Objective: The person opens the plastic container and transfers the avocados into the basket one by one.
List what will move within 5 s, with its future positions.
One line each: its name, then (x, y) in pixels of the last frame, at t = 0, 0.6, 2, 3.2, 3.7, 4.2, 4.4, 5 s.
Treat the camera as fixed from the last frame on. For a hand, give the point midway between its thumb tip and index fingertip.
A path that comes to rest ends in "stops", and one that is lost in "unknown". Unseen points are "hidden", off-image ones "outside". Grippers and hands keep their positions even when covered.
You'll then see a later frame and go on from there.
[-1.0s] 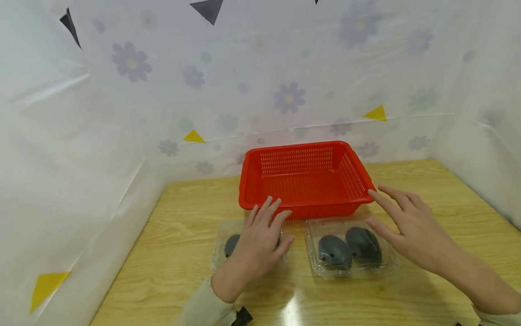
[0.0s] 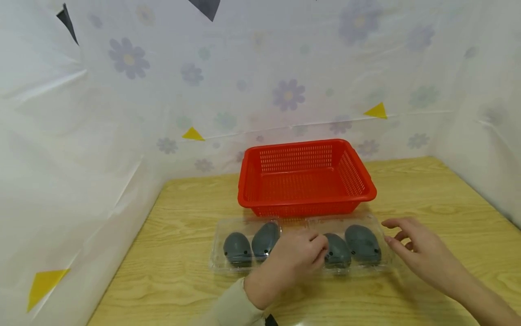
left hand: (327, 250) (359, 263) (382, 261) (378, 258) (382, 257) (382, 259) (381, 260) (385, 253)
right hand: (384, 232) (385, 238) (397, 245) (398, 257) (400, 250) (399, 249) (396, 247) (392, 245)

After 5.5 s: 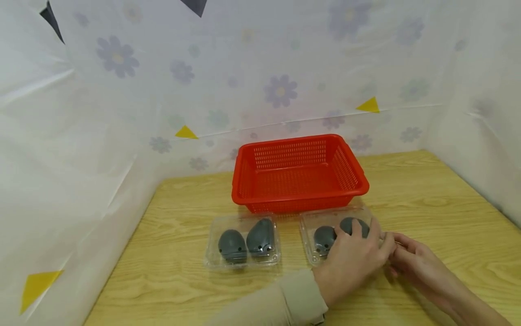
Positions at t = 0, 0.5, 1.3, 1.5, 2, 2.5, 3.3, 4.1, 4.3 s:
clear plastic clamshell container: (344, 236) (345, 235) (346, 236) (350, 236) (348, 233) (347, 233) (338, 235) (330, 234) (332, 234)
left hand: (384, 240) (385, 229) (337, 224) (329, 217) (321, 212) (326, 236) (326, 247) (320, 245) (321, 246)
right hand: (384, 242) (386, 244) (390, 242) (391, 245) (390, 239) (386, 234) (378, 238) (363, 236) (359, 234)

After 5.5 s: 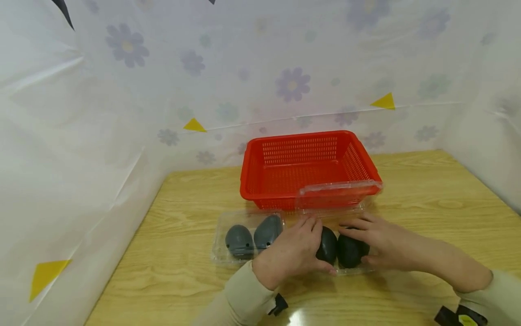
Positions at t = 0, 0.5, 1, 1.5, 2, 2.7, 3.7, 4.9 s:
dark green avocado: (353, 248) (350, 249) (357, 245) (363, 239) (366, 223) (363, 201) (360, 151) (357, 161)
right hand: (350, 247) (349, 252) (357, 248) (361, 240) (366, 224) (361, 203) (358, 151) (355, 164)

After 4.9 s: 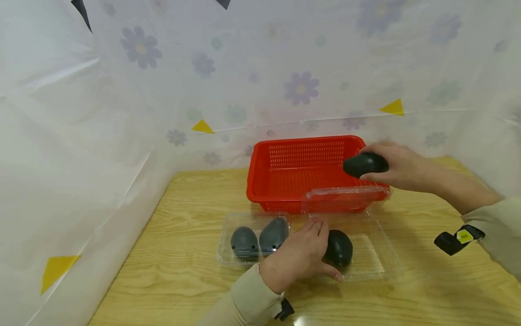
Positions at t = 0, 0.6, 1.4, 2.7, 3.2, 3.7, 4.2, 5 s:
dark green avocado: (366, 165) (361, 176) (352, 184) (347, 188) stops
right hand: (363, 168) (358, 183) (348, 186) (349, 187) (365, 180) (377, 177) (382, 176) (378, 195)

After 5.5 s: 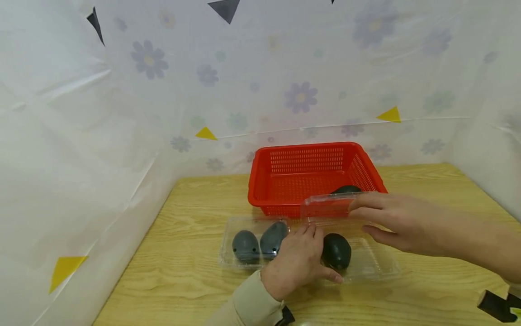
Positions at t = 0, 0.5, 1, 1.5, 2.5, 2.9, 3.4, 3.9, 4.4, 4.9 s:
dark green avocado: (336, 252) (336, 252) (336, 251) (345, 252) (353, 255) (354, 251) (360, 244) (363, 237) (365, 227) (368, 208)
right hand: (358, 229) (348, 253) (347, 258) (345, 256) (347, 262) (348, 257) (352, 249) (351, 243) (352, 233) (354, 212)

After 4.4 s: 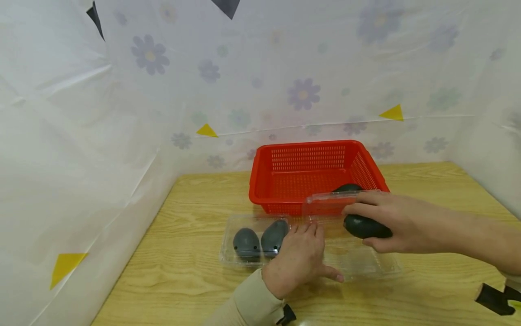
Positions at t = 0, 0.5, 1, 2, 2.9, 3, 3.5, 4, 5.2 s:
dark green avocado: (367, 226) (371, 207) (374, 179) (363, 163) (350, 174) (349, 174) (345, 182) (343, 184) (335, 177)
right hand: (354, 232) (357, 211) (362, 185) (356, 169) (344, 181) (343, 182) (341, 190) (339, 191) (350, 188)

